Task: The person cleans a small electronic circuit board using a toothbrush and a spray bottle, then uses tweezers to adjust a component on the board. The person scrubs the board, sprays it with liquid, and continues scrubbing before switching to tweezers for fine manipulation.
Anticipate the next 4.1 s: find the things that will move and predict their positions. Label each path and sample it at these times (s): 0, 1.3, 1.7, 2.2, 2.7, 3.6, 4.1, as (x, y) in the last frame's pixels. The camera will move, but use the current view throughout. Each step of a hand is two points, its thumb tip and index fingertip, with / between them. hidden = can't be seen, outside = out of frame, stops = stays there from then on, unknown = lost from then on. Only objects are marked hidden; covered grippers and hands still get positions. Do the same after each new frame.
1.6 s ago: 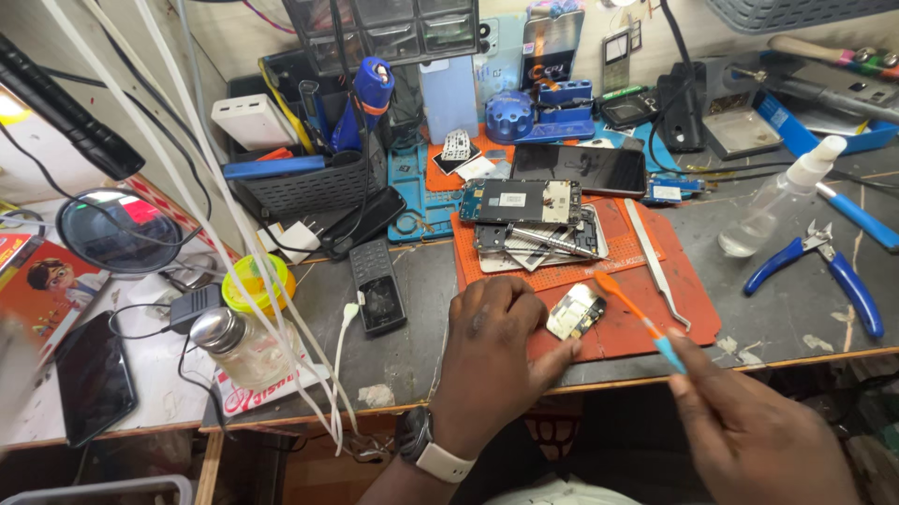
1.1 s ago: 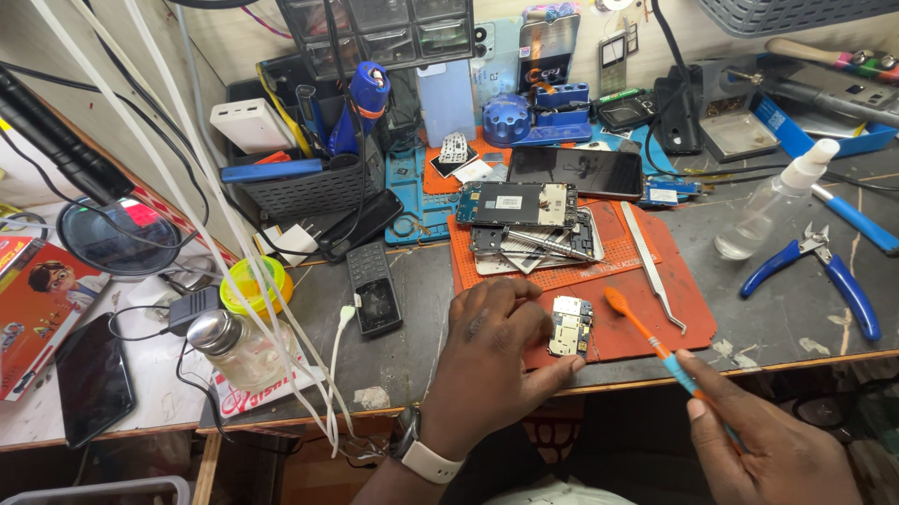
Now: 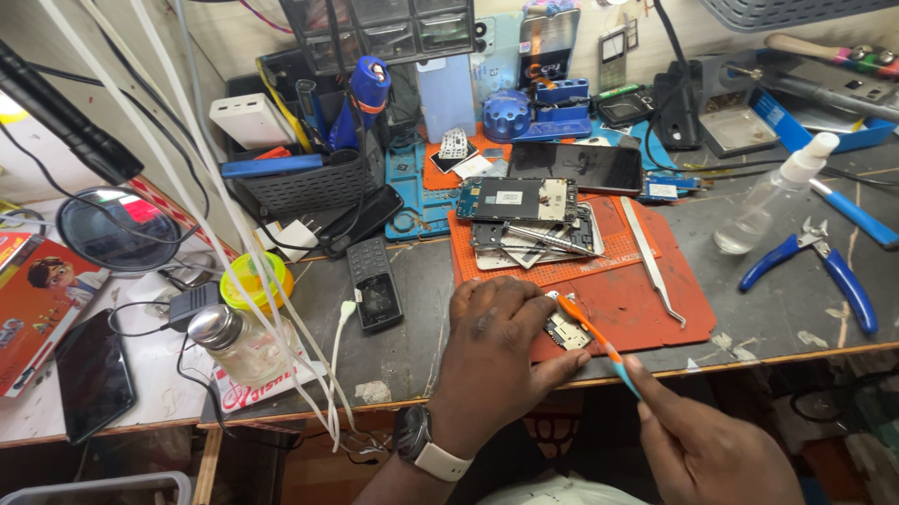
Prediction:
orange and blue toothbrush: (612, 355) (625, 384) (620, 381) (604, 364) (664, 391) (640, 387) (621, 386)
left hand: (586, 362)/(551, 302) (587, 369)/(530, 276) (580, 366)/(527, 274) (587, 377)/(529, 253) (585, 361)/(535, 271) (572, 350)/(529, 276) (559, 351)/(529, 282)
right hand: (659, 430)/(644, 374) (642, 456)/(602, 388) (649, 464)/(611, 399) (666, 434)/(645, 374) (704, 449)/(690, 395) (680, 436)/(662, 382) (660, 442)/(647, 390)

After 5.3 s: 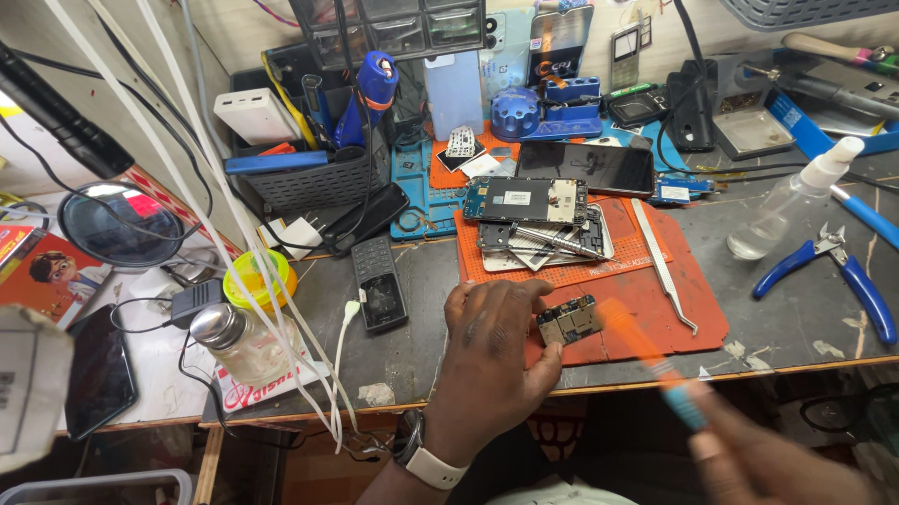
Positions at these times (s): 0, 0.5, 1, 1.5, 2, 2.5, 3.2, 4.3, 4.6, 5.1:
orange and blue toothbrush: (663, 372) (672, 367) (620, 340) (625, 337) outside outside hidden (813, 141) (830, 110) (882, 126)
left hand: (556, 342)/(544, 289) (561, 345)/(566, 297) (565, 343)/(548, 298) stops
right hand: (714, 438)/(708, 389) (721, 424)/(718, 381) (661, 406)/(649, 360) (657, 397)/(654, 348) outside/(898, 164) outside (832, 128)/(826, 147) (820, 137)/(803, 142) (835, 118)/(815, 118) (805, 151)/(835, 143)

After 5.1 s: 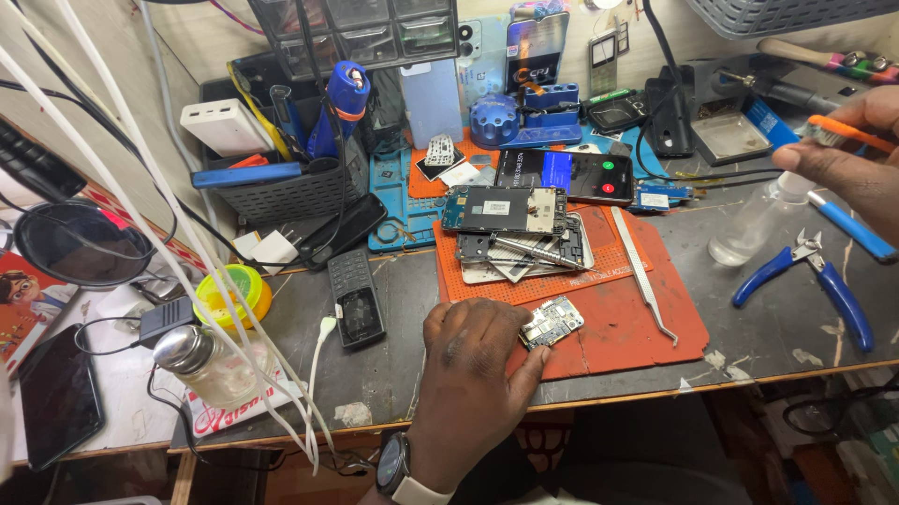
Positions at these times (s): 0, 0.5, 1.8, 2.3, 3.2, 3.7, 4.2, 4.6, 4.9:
orange and blue toothbrush: (853, 133) hidden (892, 127) (635, 167) (640, 143) (603, 162) (736, 219) (774, 176) (801, 146)
right hand: (778, 158)/(807, 150) (820, 122)/(799, 133) (809, 130)/(865, 107) (648, 182)/(639, 130) (636, 167)/(617, 151) (607, 180)/(591, 158) (754, 231)/(740, 217) (819, 122)/(800, 145) (821, 140)/(800, 161)

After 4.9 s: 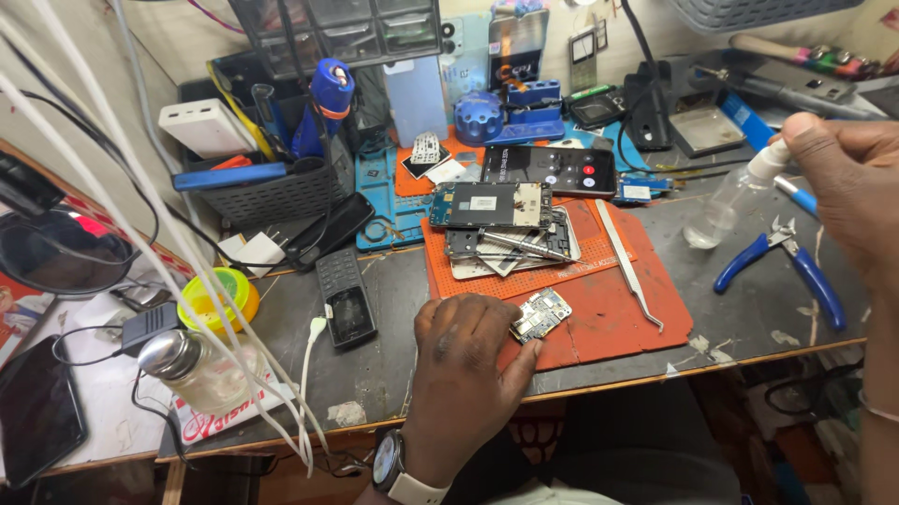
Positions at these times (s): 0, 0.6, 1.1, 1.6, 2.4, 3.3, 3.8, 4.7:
orange and blue toothbrush: (777, 137) (640, 349) (640, 346) (627, 360) (636, 366) (647, 359) (624, 376) (634, 218)
right hand: (796, 131)/(776, 152) (569, 320)/(573, 304) (548, 314)/(560, 309) (553, 317)/(558, 310) (553, 325)/(560, 320) (562, 321)/(572, 316) (551, 334)/(559, 324) (640, 243)/(645, 224)

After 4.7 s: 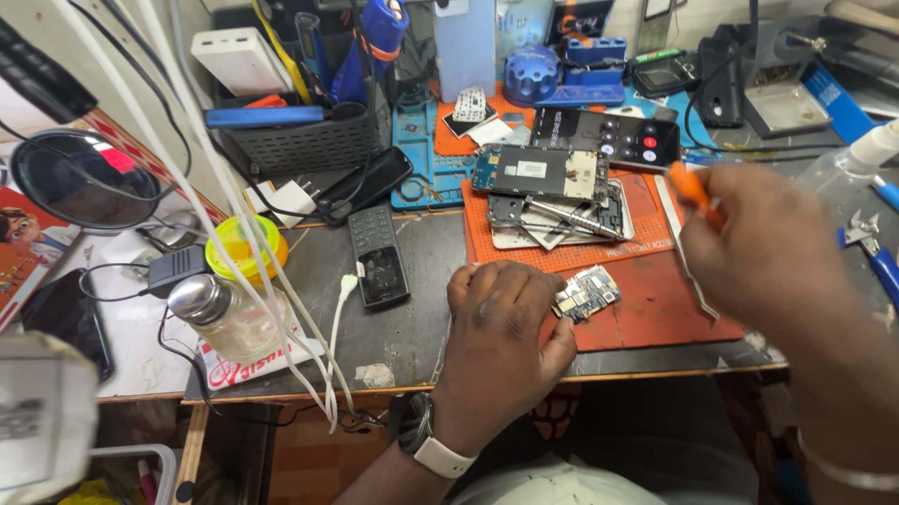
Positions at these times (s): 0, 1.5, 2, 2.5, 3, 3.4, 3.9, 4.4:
orange and blue toothbrush: (697, 196) (647, 270) (705, 335) (673, 355) (706, 360) (706, 368) (705, 352) (723, 332)
right hand: (702, 224)/(708, 204) (649, 307)/(651, 258) (608, 313)/(603, 287) (591, 327)/(576, 292) (607, 323)/(602, 295) (618, 334)/(596, 292) (633, 320)/(612, 279) (629, 315)/(618, 276)

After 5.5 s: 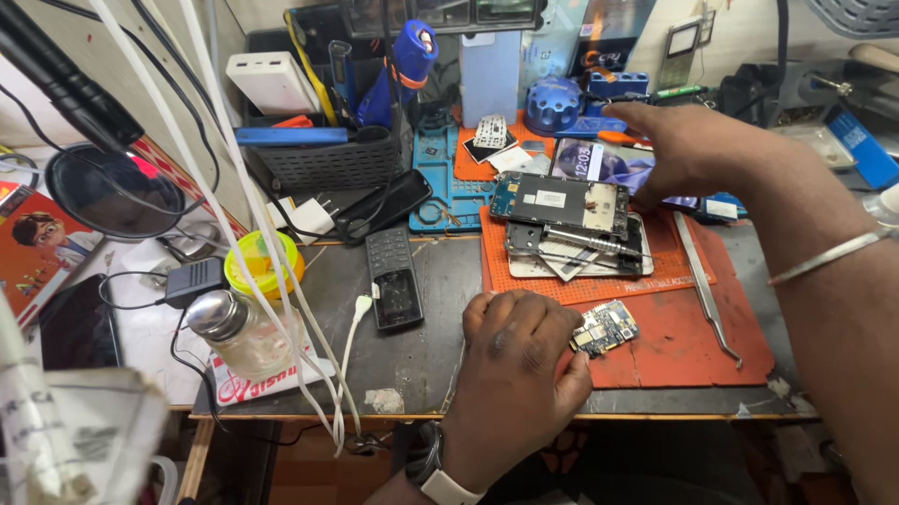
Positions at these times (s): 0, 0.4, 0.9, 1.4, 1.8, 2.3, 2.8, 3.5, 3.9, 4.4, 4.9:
small circuit board: (604, 328) (607, 330) (610, 331) (614, 329) (606, 344) (619, 341) (609, 343) stops
orange and blue toothbrush: (621, 137) (615, 139) hidden hidden hidden outside (746, 372) (747, 384) (743, 408) (740, 424) (760, 416)
left hand: (578, 362)/(572, 331) (584, 363)/(576, 328) (585, 363)/(580, 327) (590, 361)/(584, 324) (580, 377)/(575, 337) (594, 370)/(584, 339) (592, 372)/(587, 329) (586, 369)/(580, 325) (588, 368)/(583, 325) (589, 369)/(582, 325) (574, 364)/(585, 328)
right hand: (639, 210)/(613, 107) (636, 211)/(603, 98) (891, 220)/(877, 197) outside/(882, 215) outside outside (624, 326)/(631, 314) (625, 323)/(637, 319) (634, 352)/(640, 343) (634, 365)/(640, 352) (645, 357)/(647, 338)

